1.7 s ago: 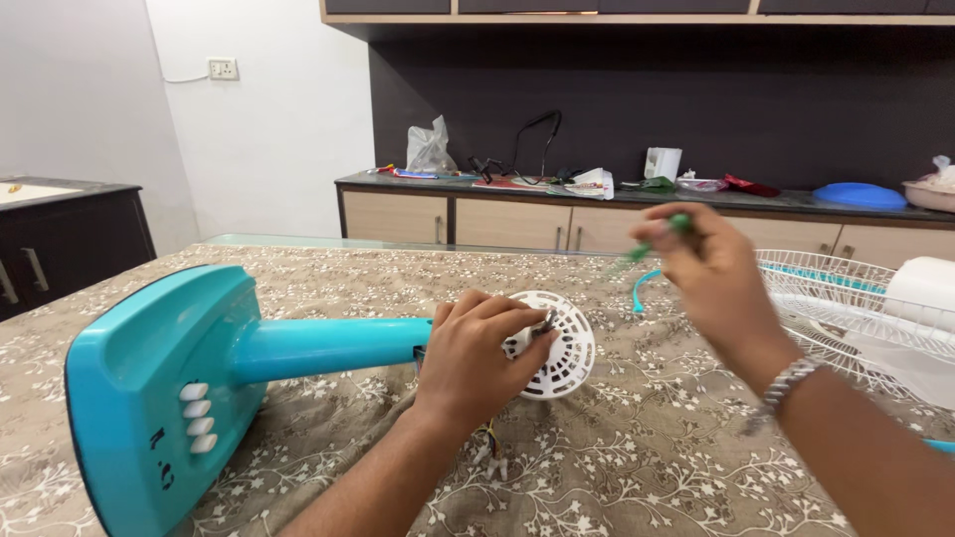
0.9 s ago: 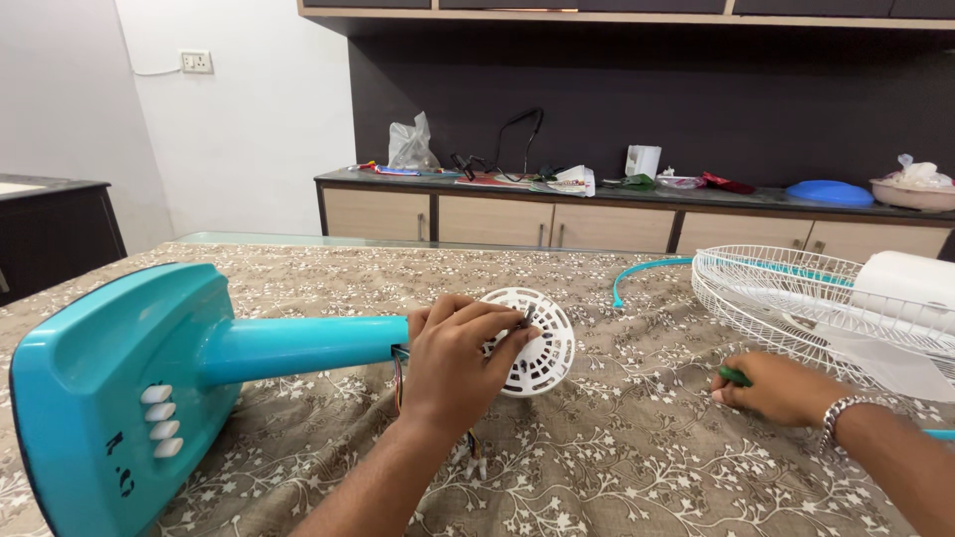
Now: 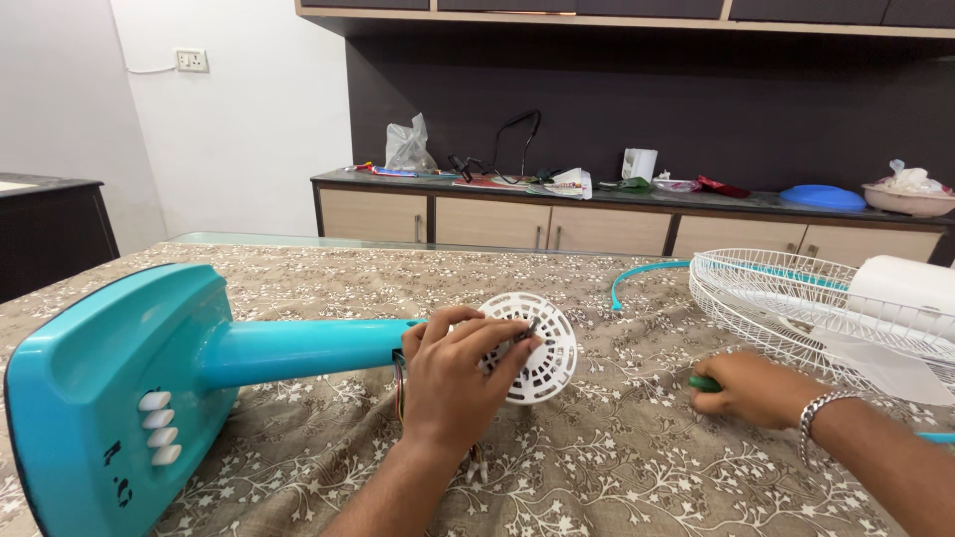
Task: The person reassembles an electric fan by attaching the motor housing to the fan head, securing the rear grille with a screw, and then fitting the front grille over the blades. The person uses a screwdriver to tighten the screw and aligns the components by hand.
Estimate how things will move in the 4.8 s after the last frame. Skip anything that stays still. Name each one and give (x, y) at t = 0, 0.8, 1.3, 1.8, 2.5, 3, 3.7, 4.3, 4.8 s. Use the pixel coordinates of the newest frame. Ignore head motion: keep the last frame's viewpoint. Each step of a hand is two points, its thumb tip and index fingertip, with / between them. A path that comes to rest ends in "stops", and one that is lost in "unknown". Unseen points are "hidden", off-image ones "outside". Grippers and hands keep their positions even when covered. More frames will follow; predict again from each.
green screwdriver: (704, 383) (684, 361) (635, 348) (589, 345) (575, 344) (575, 338) (559, 341) stops
right hand: (691, 403)/(717, 409) (660, 375)/(677, 391) (602, 355)/(602, 365) (554, 354)/(550, 357) (536, 366)/(552, 360) (549, 354)/(552, 352) (557, 351)/(565, 351) (545, 350)/(550, 346) (554, 353)/(556, 347)

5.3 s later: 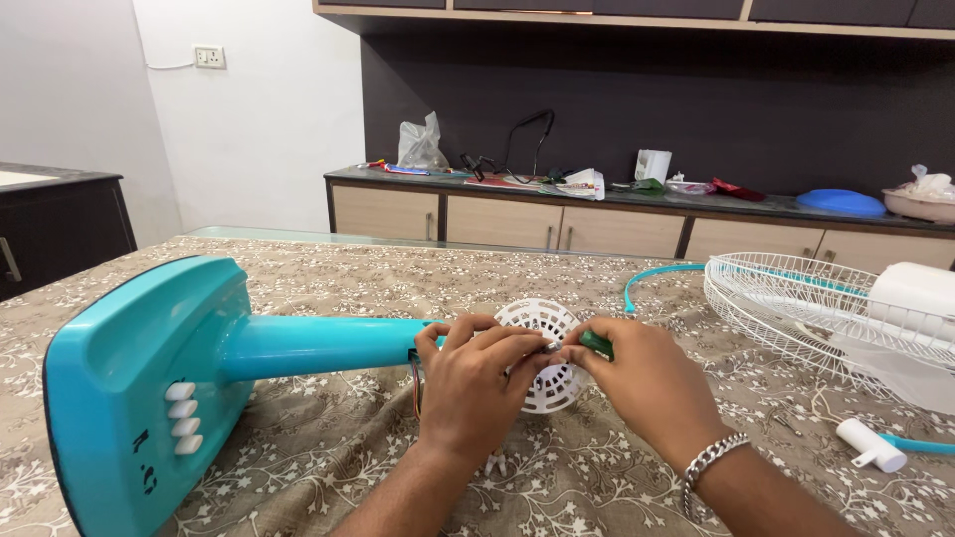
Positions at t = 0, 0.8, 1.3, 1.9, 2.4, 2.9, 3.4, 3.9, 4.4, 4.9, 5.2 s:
green screwdriver: (594, 343) (587, 361) (623, 352) (612, 340) (604, 341) (602, 336) (593, 331) stops
right hand: (569, 356)/(577, 357) (561, 358)/(583, 358) (655, 301)/(625, 340) (628, 336)/(627, 331) (588, 357)/(591, 323) (594, 352)/(581, 288) (601, 345)/(588, 289) (581, 353)/(573, 308) (582, 355)/(577, 305) (587, 350)/(581, 307) (594, 351)/(583, 307)

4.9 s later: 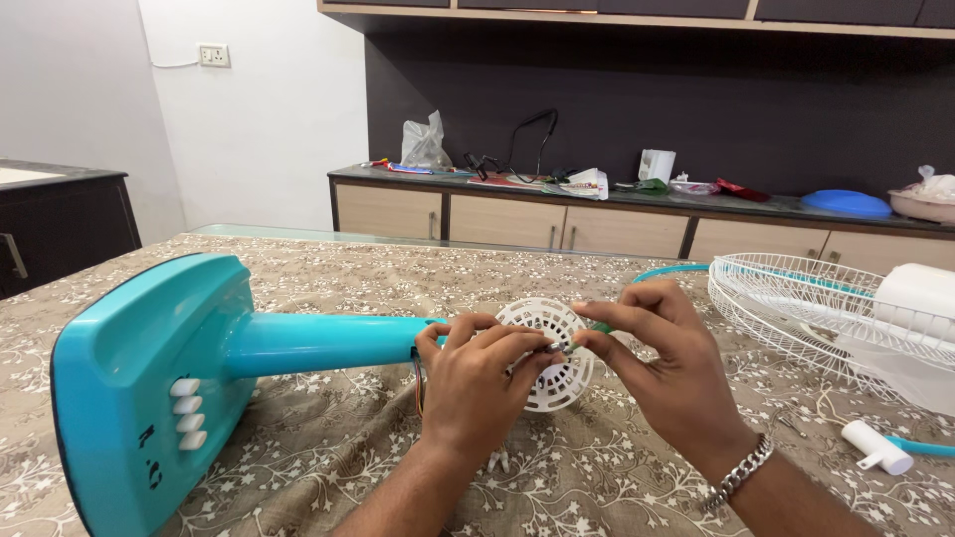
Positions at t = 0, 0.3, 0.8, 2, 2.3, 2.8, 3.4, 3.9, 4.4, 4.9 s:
green screwdriver: (594, 330) (591, 332) (585, 335) (592, 335) (592, 329) (597, 333) (604, 335) (597, 334) (594, 331) (662, 299)
right hand: (588, 348)/(582, 306) (594, 349)/(583, 306) (581, 355)/(574, 318) (596, 355)/(591, 314) (583, 350)/(587, 313) (600, 353)/(595, 302) (615, 356)/(609, 303) (595, 352)/(596, 318) (577, 354)/(590, 324) (666, 294)/(648, 287)

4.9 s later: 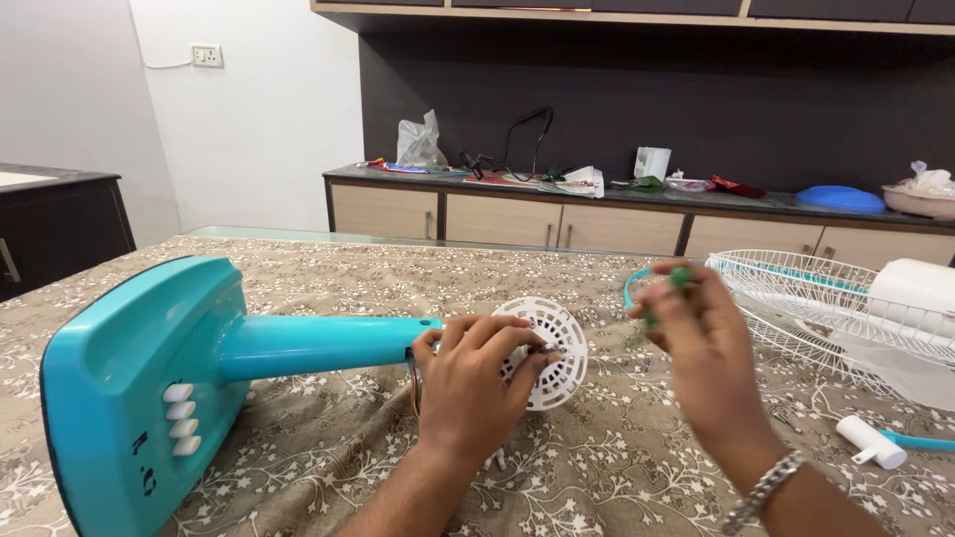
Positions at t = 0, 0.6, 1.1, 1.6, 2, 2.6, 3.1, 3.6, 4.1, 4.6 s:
green screwdriver: (661, 300) (789, 384) (785, 392) (767, 398) (759, 390) (728, 362) (597, 413) (625, 376) (579, 363) (561, 351)
left hand: (547, 360)/(535, 349) (544, 408)/(539, 383) (538, 405)/(511, 383) (499, 346)/(484, 352) (509, 365)/(496, 344) (511, 457)/(534, 325) (497, 427)/(536, 333) (505, 420)/(517, 326) (513, 401)/(506, 322) (513, 404)/(508, 328)
right hand: (664, 295)/(647, 288) (765, 413)/(769, 401) (774, 423)/(778, 422) (771, 423)/(773, 418) (758, 409)/(772, 416) (706, 385)/(717, 388) (580, 438)/(569, 400) (604, 388)/(584, 367) (556, 371)/(534, 357) (547, 355)/(530, 330)

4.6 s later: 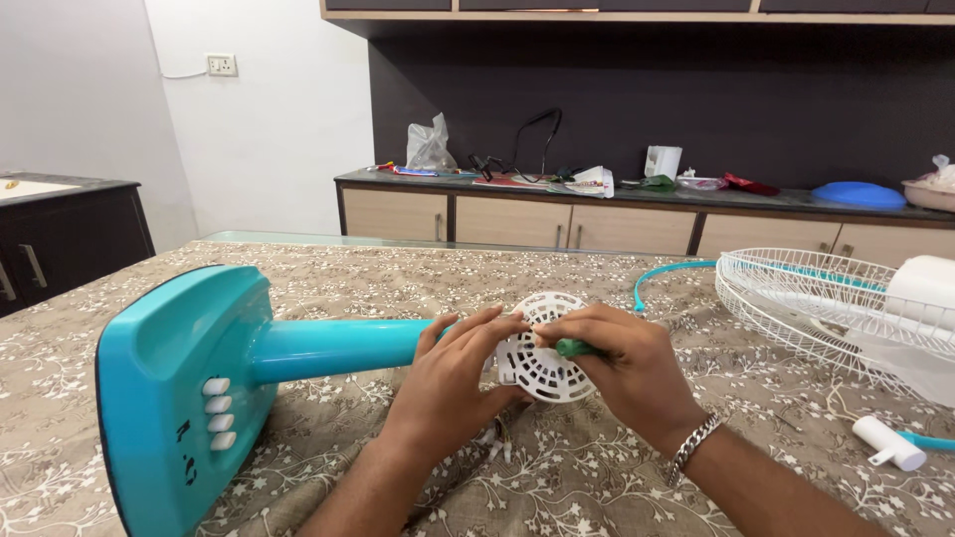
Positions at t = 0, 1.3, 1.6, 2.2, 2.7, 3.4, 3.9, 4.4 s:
green screwdriver: (573, 348) (573, 358) (571, 360) (621, 305) (649, 243) (572, 314) stops
left hand: (525, 401)/(520, 326) (527, 398)/(503, 308) (526, 401)/(504, 306) (524, 398)/(496, 302) stops
right hand: (558, 352)/(542, 327) (543, 366)/(548, 353) (544, 373)/(544, 354) (583, 304)/(579, 321) (636, 260)/(620, 258) (557, 319)/(558, 325) stops

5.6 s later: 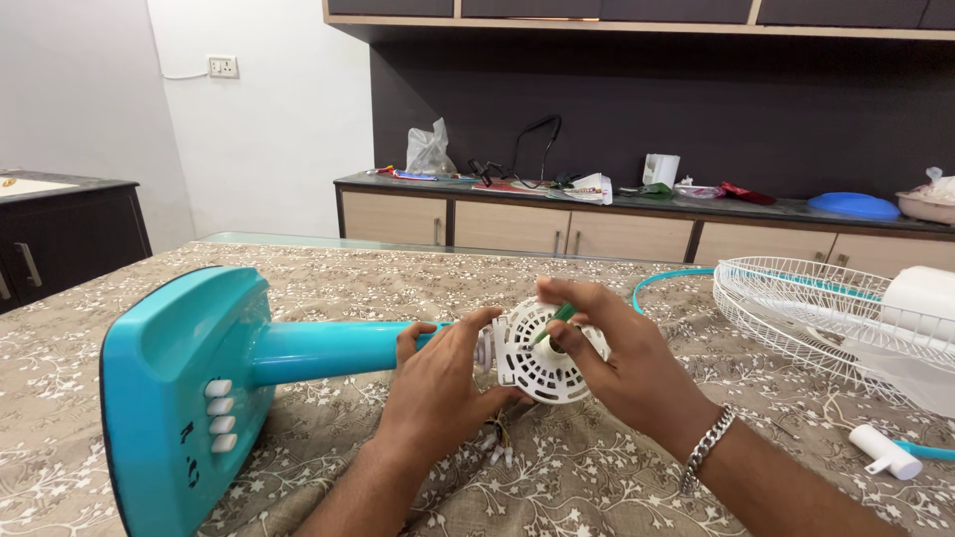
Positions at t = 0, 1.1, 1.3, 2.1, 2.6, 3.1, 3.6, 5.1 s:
green screwdriver: (555, 321) (548, 311) (547, 319) (551, 325) (569, 309) (573, 368) (560, 381) (536, 300)
right hand: (553, 337)/(542, 283) (565, 310)/(539, 270) (563, 323)/(540, 288) (551, 348)/(541, 318) (555, 323)/(565, 296) (541, 372)/(568, 359) (549, 399)/(572, 382) (543, 315)/(520, 258)

